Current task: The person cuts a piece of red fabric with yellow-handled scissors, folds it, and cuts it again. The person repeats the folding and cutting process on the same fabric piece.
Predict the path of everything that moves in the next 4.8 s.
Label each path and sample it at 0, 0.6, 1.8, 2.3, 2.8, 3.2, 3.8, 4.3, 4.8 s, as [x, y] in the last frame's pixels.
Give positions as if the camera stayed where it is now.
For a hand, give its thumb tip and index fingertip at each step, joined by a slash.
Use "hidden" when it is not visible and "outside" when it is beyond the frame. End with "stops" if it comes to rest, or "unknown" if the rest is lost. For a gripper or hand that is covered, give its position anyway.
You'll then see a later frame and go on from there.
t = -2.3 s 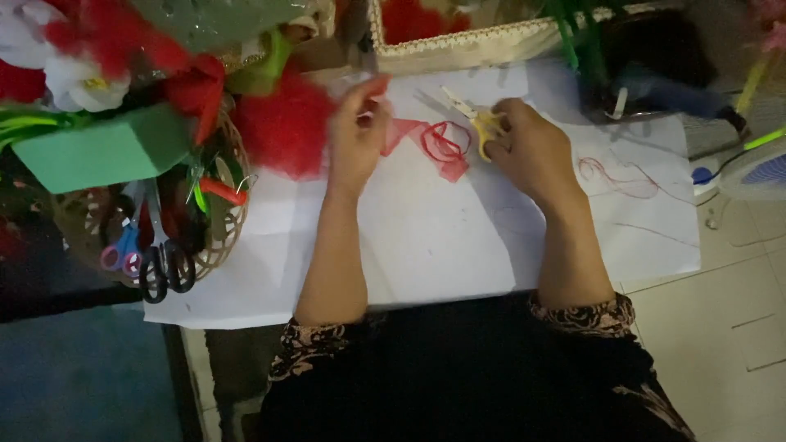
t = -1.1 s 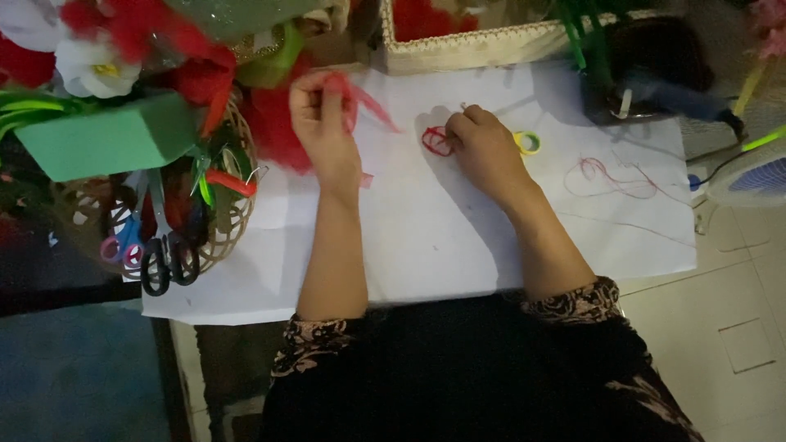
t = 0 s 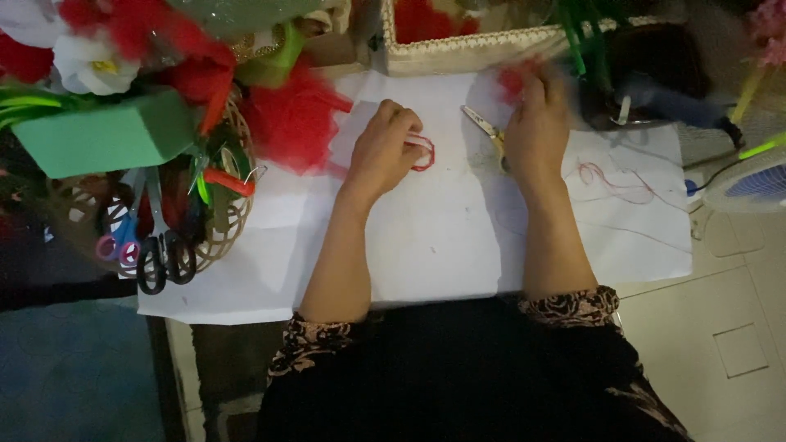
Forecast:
short sheer red fabric piece: [512, 81] [510, 87] [525, 83] [525, 83] [525, 83] [525, 83] [525, 83] [537, 69] [536, 82]
thin red fabric trimming: [421, 152] [413, 166] [287, 234] stops
long sheer red fabric strip: hidden hidden hidden hidden [277, 52] [413, 62] [415, 113] [412, 146] [416, 140]
left hand: [419, 151]/[414, 131] [404, 166]/[406, 162] [363, 203]/[363, 178] [365, 91]/[343, 74] [285, 66]/[251, 15] [460, 150]/[458, 89] [369, 75]/[347, 31] [379, 103]/[373, 81] [397, 107]/[389, 106]
right hand: [525, 105]/[530, 69] [504, 94]/[513, 82] [478, 115]/[482, 106] [470, 122]/[473, 113] [469, 117]/[470, 109] [457, 138]/[466, 97] [456, 157]/[450, 148] [509, 108]/[517, 86] [480, 123]/[476, 105]

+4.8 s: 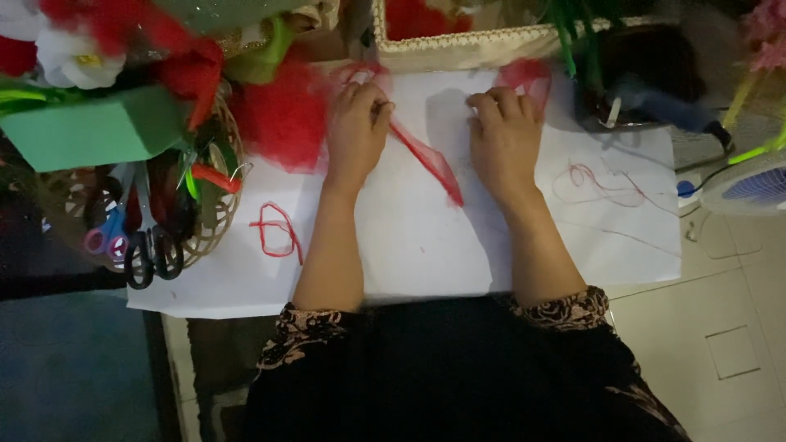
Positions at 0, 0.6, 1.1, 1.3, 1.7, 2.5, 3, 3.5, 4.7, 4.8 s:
long sheer red fabric strip: [408, 139] [400, 119] [417, 110] [415, 103] [384, 160] [405, 208] [404, 98] [420, 128] [408, 89] [410, 90]
left hand: [389, 105]/[381, 104] [369, 93]/[364, 89] [425, 117]/[432, 134] [402, 97]/[439, 104] [351, 81]/[362, 68] [450, 169]/[463, 175] [381, 109]/[388, 97] [383, 111]/[373, 57] [416, 101]/[424, 74] [415, 103]/[413, 71]
right hand: [471, 122]/[468, 104] [446, 141]/[449, 129] [476, 118]/[471, 107] [465, 151]/[458, 148] [443, 221]/[430, 221] [461, 128]/[458, 116] [492, 104]/[493, 98] [496, 106]/[497, 93] [474, 115]/[476, 101] [469, 117]/[470, 104]

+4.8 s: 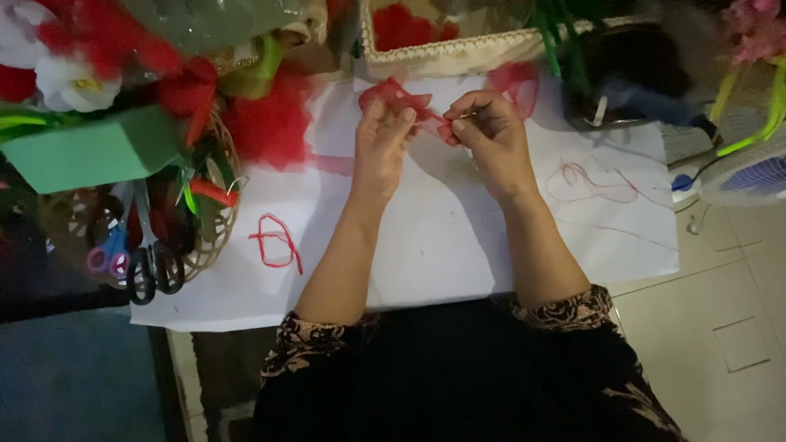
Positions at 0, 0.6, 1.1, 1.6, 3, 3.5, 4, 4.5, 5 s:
long sheer red fabric strip: [399, 98] [386, 100] [373, 134] [367, 156] [407, 143] [391, 124] [387, 121] [387, 148] [410, 185]
left hand: [405, 111]/[402, 80] [403, 109]/[380, 77] [342, 91]/[329, 61] [322, 86]/[330, 82] [404, 143]/[406, 136] [380, 106]/[394, 118] [372, 102]/[388, 114] [357, 91]/[383, 105] [344, 99]/[357, 99]
right hand: [458, 123]/[459, 110] [431, 152]/[430, 142] [434, 203]/[429, 196] [433, 234]/[429, 232] [492, 112]/[498, 104] [458, 120]/[474, 89] [398, 184]/[408, 153] [432, 207]/[427, 205] [503, 253]/[492, 253]

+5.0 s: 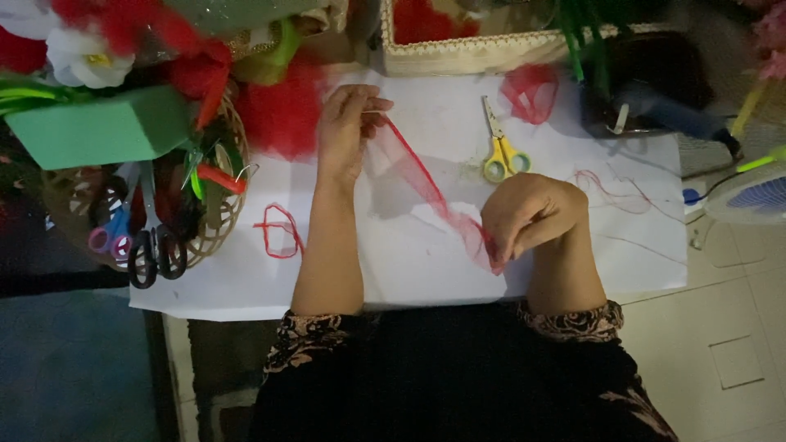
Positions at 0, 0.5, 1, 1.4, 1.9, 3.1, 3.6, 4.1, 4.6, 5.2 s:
long sheer red fabric strip: [424, 182] [453, 149] [439, 139] [429, 135] [406, 115] [412, 116] [427, 123] [434, 124] [432, 118] [412, 125]
left hand: [360, 91]/[372, 91] [435, 169]/[475, 162] [454, 158]/[457, 118] [432, 136]/[460, 140] [391, 90]/[414, 60] [409, 102]/[426, 92] [420, 114]/[442, 105] [424, 115]/[441, 108] [427, 113]/[441, 106] [390, 94]/[414, 78]
right hand: [517, 256]/[506, 256] [484, 126]/[466, 85] [454, 114]/[445, 62] [433, 88]/[439, 36] [424, 151]/[437, 120] [428, 142]/[429, 125] [445, 126]/[442, 122] [447, 124]/[443, 123] [434, 140]/[443, 121] [436, 151]/[432, 130]

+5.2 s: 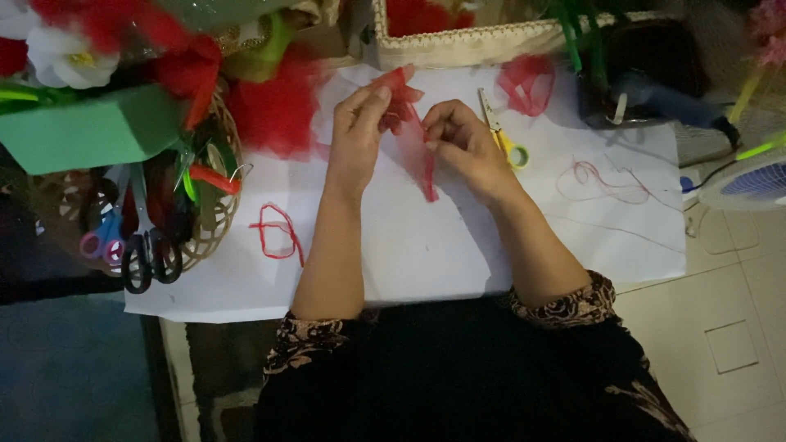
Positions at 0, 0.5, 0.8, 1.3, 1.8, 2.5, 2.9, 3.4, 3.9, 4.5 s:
yellow-handled scissors: [499, 133] [499, 133] [499, 133] [499, 133] [499, 133] [499, 133] [503, 138] [490, 135] [462, 128] [462, 133]
long sheer red fabric strip: [408, 120] [398, 110] [398, 107] [407, 113] [428, 106] [396, 94] [384, 87] stops
left hand: [385, 90]/[408, 73] [358, 79]/[374, 66] [358, 84]/[352, 59] [378, 94]/[371, 104] [417, 97]/[441, 95] [373, 81]/[390, 64] [371, 85]/[371, 57] [383, 88]/[387, 71] [394, 95]/[388, 72] [392, 91]/[399, 83]
right hand: [432, 147]/[428, 125] [436, 146]/[439, 138] [452, 150]/[449, 133] [459, 135]/[446, 124] [453, 140]/[440, 111] [489, 118]/[495, 107] [495, 165]/[511, 141] [498, 156]/[505, 136] [485, 141]/[490, 127] [483, 151]/[487, 122]

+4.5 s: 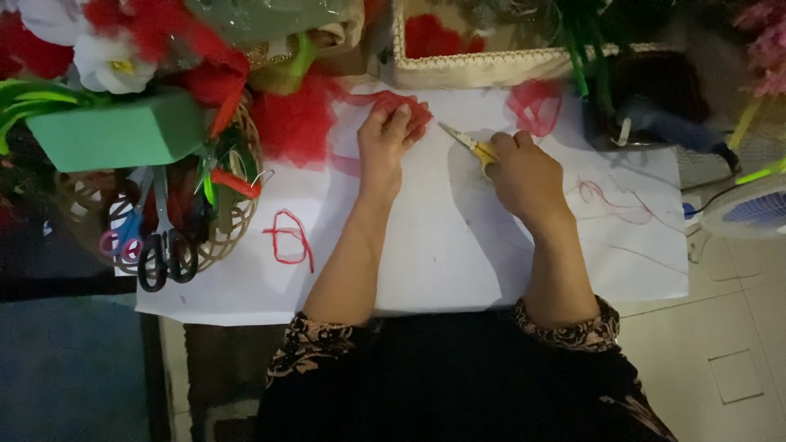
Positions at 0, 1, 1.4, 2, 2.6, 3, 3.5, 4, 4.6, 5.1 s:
yellow-handled scissors: [475, 146] [493, 106] [503, 110] [488, 112] [489, 111] [486, 113] [461, 149] [455, 159] [457, 154] [457, 152]
long sheer red fabric strip: [400, 107] [437, 118] [446, 120] [430, 112] [432, 109] [433, 108] [401, 92] [417, 97] [424, 99] [418, 97]
left hand: [405, 108]/[412, 100] [445, 125]/[455, 120] [441, 122]/[459, 114] [421, 115]/[434, 110] [431, 119]/[434, 94] [438, 126]/[439, 98] [409, 111]/[385, 67] [424, 118]/[402, 69] stops
right hand: [490, 167]/[495, 140] [473, 136]/[486, 102] [473, 134]/[490, 107] [463, 142]/[476, 114] [464, 140]/[476, 115] [460, 143]/[469, 119] [458, 178]/[451, 157] [458, 194]/[449, 168] [458, 187]/[454, 166] [461, 185]/[455, 164]

